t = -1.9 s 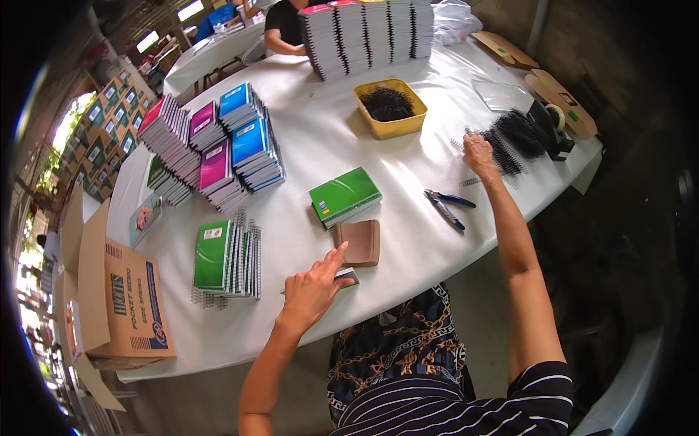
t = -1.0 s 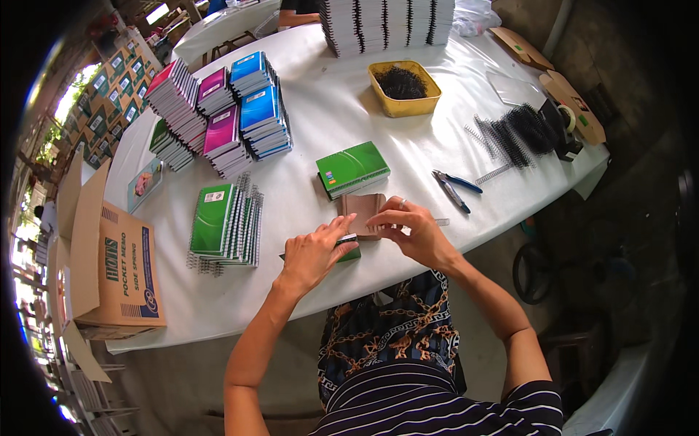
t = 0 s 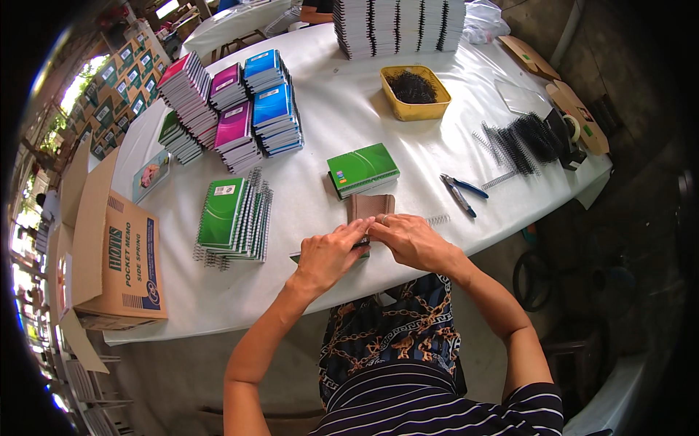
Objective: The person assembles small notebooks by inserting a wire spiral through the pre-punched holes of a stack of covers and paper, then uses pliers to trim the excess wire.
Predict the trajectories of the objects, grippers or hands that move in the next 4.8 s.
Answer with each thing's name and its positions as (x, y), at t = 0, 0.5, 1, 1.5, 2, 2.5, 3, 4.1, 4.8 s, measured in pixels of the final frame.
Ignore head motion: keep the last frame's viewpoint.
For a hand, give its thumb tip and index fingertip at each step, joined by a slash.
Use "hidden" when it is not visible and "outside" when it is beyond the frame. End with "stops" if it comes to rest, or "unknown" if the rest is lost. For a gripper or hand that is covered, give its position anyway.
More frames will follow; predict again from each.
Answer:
brown rubber pad: (371, 207) (377, 208) (379, 223) (378, 216) (375, 216) (378, 206) (387, 202) (398, 221) (398, 221)
blue-handled pliers: (460, 191) (460, 191) (460, 191) (460, 191) (460, 191) (460, 191) (460, 191) (433, 238) (377, 247)
green pocket notebook: (347, 253) (344, 264) (346, 243) (348, 237) (358, 227) (366, 230) (367, 230) (363, 216) (360, 211)
black wire spiral: (413, 225) (396, 257) (394, 243) (387, 230) (386, 228) (381, 223) (374, 221) (370, 215) (370, 208)
left hand: (366, 252)/(368, 219) (360, 271)/(364, 239) (346, 250)/(343, 221) (346, 240)/(340, 194) (357, 231)/(319, 179) (355, 226)/(325, 182) (341, 223)/(342, 200) (363, 241)/(347, 209) (357, 236)/(354, 198)
right hand: (379, 239)/(375, 232) (383, 229)/(378, 210) (402, 221)/(380, 222) (389, 215)/(374, 211) (392, 207)/(379, 206) (387, 191)/(374, 195) (395, 202)/(388, 197) (434, 249)/(436, 219) (379, 260)/(383, 241)

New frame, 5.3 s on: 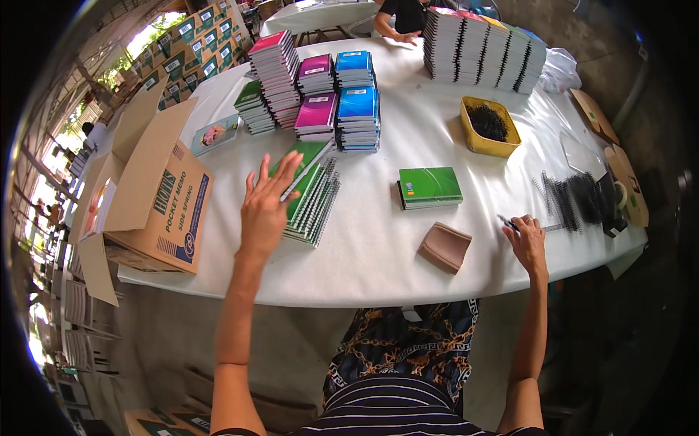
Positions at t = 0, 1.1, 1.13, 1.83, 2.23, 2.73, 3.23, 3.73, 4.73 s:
brown rubber pad: (444, 246) (444, 246) (444, 246) (444, 246) (444, 246) (444, 246) (444, 246) (444, 246) (430, 249)
green pocket notebook: (305, 167) (289, 189) stops
green pocket notebook: (429, 183) (384, 255) (385, 254) (400, 258) stops
black wire spiral: (309, 167) (309, 193) stops
black wire spiral: hidden hidden hidden (550, 190) (542, 181) (445, 240) (443, 251) (437, 251) (436, 262)
left hand: (298, 201)/(303, 159) (373, 252)/(342, 209) (379, 253)/(347, 206) (409, 260)/(414, 223) (412, 262)/(415, 225) (414, 253)/(420, 220) (413, 258)/(419, 223) (415, 258)/(426, 228) (399, 266)/(407, 224)
right hand: (509, 227)/(515, 221) (417, 264)/(418, 255) (417, 264)/(418, 255) (549, 185)/(550, 189) (544, 183)/(544, 178) (438, 244)/(435, 232) (431, 250)/(424, 244) (425, 256)/(428, 247) (456, 250)/(438, 240)

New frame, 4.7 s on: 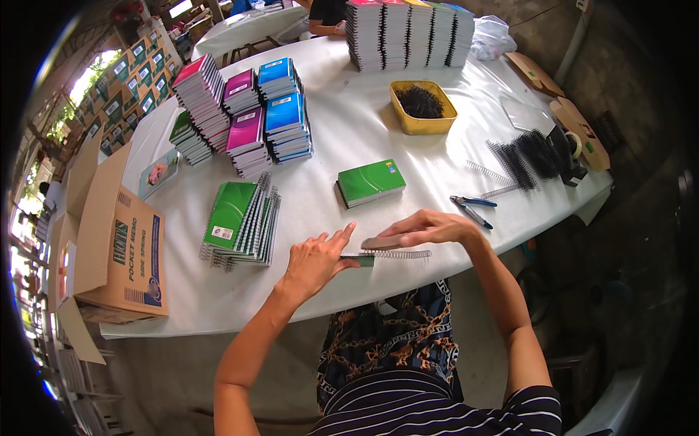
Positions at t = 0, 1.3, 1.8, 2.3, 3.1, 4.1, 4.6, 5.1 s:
brown rubber pad: (384, 241) (370, 231) (359, 233) (359, 229) (396, 217) (402, 219) stops
blue-handled pliers: (471, 208) (471, 208) (471, 208) (471, 208) (471, 208) (390, 279) (464, 193) (473, 202)
green pocket notebook: (352, 259) (350, 252) (353, 252) (358, 253) (350, 251) (362, 225) (218, 181) (213, 193)
black wire spiral: (391, 254) (382, 246) (375, 248) (370, 246) (350, 242) (374, 227) (221, 176) (196, 205)
left hand: (355, 265)/(353, 222) (347, 256)/(331, 203) (347, 252)/(317, 210) (347, 253)/(317, 212) (329, 253)/(335, 232) (370, 250)/(367, 217) (215, 202)/(207, 163) (179, 181)/(198, 172)
right hand: (406, 238)/(388, 232) (399, 220)/(377, 226) (385, 232)/(373, 233) (382, 229)/(368, 233) (416, 240)/(412, 206) (386, 272)/(384, 270) (447, 191)/(449, 175) (241, 205)/(208, 196)

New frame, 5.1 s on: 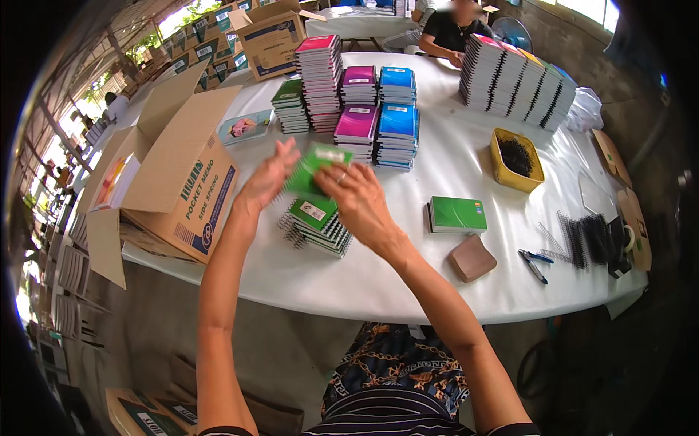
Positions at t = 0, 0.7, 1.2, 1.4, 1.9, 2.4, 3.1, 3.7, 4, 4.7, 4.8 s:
green pocket notebook: (318, 170) (324, 193) stops
green pocket notebook: (458, 213) (458, 213) (471, 210) (450, 221) (426, 254) (427, 272) stops
black wire spiral: (293, 174) (303, 186) stops
black wire spiral: (552, 240) (552, 240) (552, 240) (552, 240) (552, 240) (552, 240) (556, 238) (488, 274) (489, 270) (490, 263) (485, 280)
left hand: (283, 145)/(300, 143) (308, 195)/(305, 171) (400, 227)/(400, 177) (434, 232)/(428, 191) (401, 256)/(376, 206) (438, 282)/(442, 231) (432, 279)/(443, 246) (431, 274)/(444, 244) (433, 275)/(444, 245) (439, 274)/(453, 250) (439, 277)/(451, 254)
right hand: (345, 193)/(319, 172) (382, 199)/(391, 177) (484, 208)/(497, 206) (462, 211)/(466, 195) (441, 261)/(444, 248) (428, 281)/(433, 269) (546, 228)/(543, 222) (449, 270)/(449, 260) (452, 269)/(448, 261) (456, 271)/(456, 262) (454, 277)/(452, 270)

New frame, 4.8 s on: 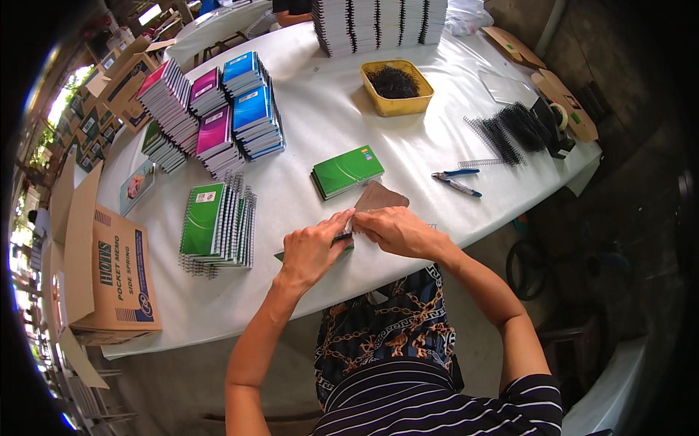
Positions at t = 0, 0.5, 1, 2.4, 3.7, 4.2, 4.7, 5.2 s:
brown rubber pad: (380, 198) (372, 203) (371, 216) (343, 222) (372, 215) stops
blue-handled pliers: (454, 181) (454, 181) (454, 181) (454, 181) (445, 178) (407, 205) (356, 249) (440, 173)
green pocket notebook: (335, 243) (334, 259) (333, 247) (335, 242) (342, 216) (341, 212) (334, 211) (193, 190)
black wire spiral: (393, 228) (380, 260) (384, 233) (356, 241) (352, 220) (349, 211) (344, 208) (200, 190)
left hand: (350, 243)/(351, 214) (347, 264)/(351, 228) (339, 252)/(329, 208) (328, 245)/(301, 200) (356, 247)/(341, 214) (351, 234)/(335, 205) (348, 230)/(333, 200) (213, 216)/(195, 183)
right hand: (365, 237)/(361, 230) (386, 228)/(379, 208) (393, 223)/(371, 222) (366, 224)/(357, 224) (450, 188)/(447, 170) (407, 211)/(404, 195) (364, 249)/(366, 249) (436, 169)/(439, 168)

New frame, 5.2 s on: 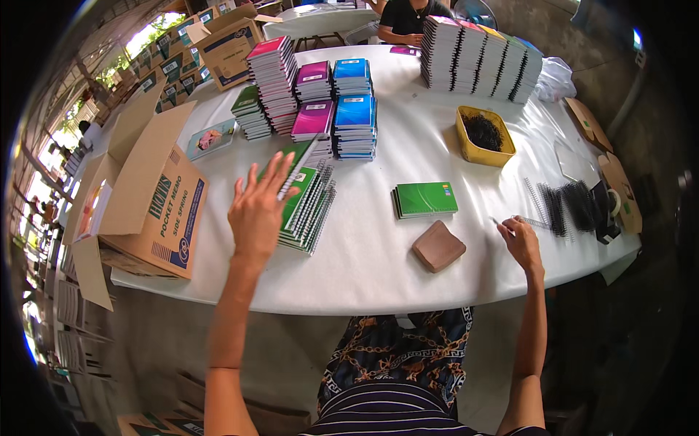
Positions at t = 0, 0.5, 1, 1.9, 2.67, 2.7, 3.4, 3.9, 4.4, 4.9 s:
brown rubber pad: (438, 246) (438, 246) (438, 246) (438, 246) (438, 246) (438, 246) (438, 246) (438, 246) (432, 254) (417, 251)
green pocket notebook: (288, 166) (275, 193) stops
green pocket notebook: (426, 197) (423, 197) (412, 209) (395, 269) (394, 270) (395, 269) (395, 267) (393, 269) (388, 276) (384, 263)
black wire spiral: (297, 168) (299, 196) stops
black wire spiral: (535, 202) (535, 202) (535, 202) (535, 202) (531, 180) (524, 181) (442, 263) (455, 266) (431, 282) (426, 268)
left hand: (298, 197)/(292, 160) (340, 241)/(340, 194) (391, 205)/(398, 177) (397, 272)/(409, 238) (397, 269)/(407, 235) (398, 269)/(408, 235) (404, 268)/(413, 234) (405, 274)/(419, 244) (393, 282)/(401, 239) (389, 268)/(387, 234)
right hand: (498, 221)/(500, 221) (445, 196)/(454, 199) (427, 202)/(429, 181) (414, 270)/(412, 254) (523, 180)/(520, 168) (515, 186)/(511, 173) (429, 263)/(423, 254) (424, 266)/(422, 255) (443, 264)/(430, 251) (442, 251)/(423, 249)

